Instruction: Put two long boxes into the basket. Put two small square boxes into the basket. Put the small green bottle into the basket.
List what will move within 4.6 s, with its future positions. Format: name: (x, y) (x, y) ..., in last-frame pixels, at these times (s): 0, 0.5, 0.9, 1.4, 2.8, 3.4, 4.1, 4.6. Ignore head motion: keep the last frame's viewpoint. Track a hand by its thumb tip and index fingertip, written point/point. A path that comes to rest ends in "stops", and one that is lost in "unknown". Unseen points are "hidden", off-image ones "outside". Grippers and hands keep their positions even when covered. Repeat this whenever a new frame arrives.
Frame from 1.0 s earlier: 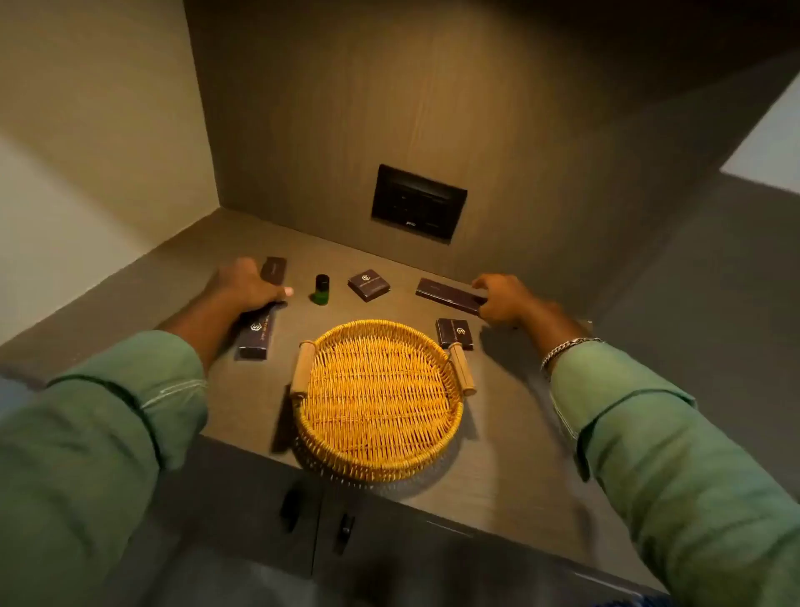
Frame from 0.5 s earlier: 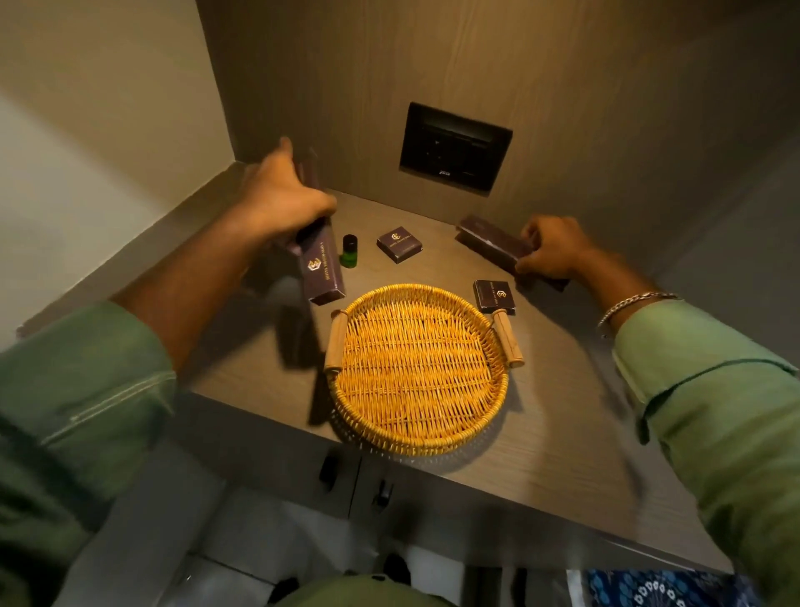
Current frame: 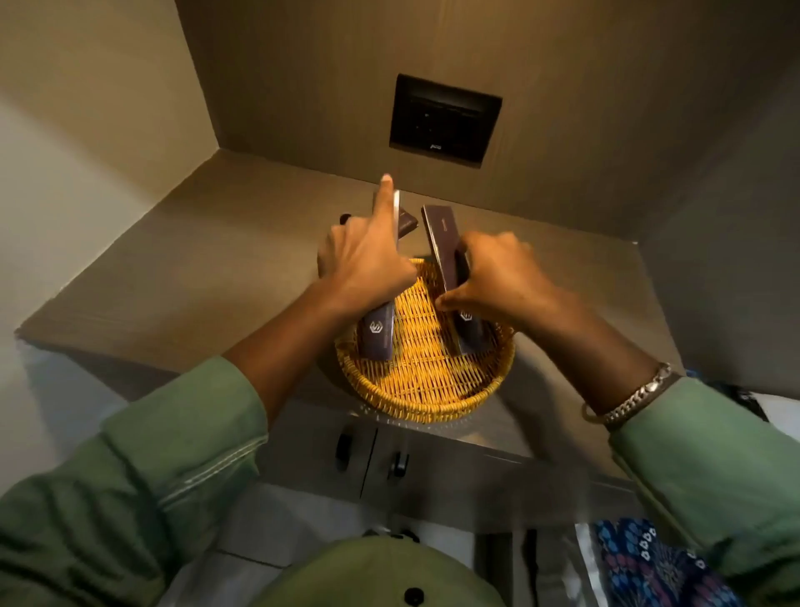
long dark brown box: (381, 275) (369, 297) (371, 310) (371, 310) (376, 299) stops
long dark brown box: (452, 275) (459, 298) (463, 304) (463, 304) (463, 299) (465, 308) stops
small square brown box: (402, 221) (402, 221) (402, 221) (399, 220) (417, 325) stops
small square brown box: (491, 265) (491, 265) (490, 263) (490, 267) (439, 374) stops
small green bottle: (345, 225) (345, 225) (345, 225) (345, 225) (345, 225) (336, 221) (422, 264) (412, 286)
left hand: (406, 260)/(383, 169) (391, 270)/(358, 209) (407, 208)/(371, 161) (410, 231)/(400, 206) (379, 328)/(375, 298) (363, 341)/(358, 317) (371, 346)/(359, 316) (408, 362)/(368, 321)
right hand: (436, 302)/(450, 258) (435, 316)/(453, 296) (493, 245)/(499, 237) (496, 286)/(486, 262) (461, 297)/(463, 285) (332, 234)/(333, 228) (420, 274)/(411, 263) (416, 297)/(399, 291)

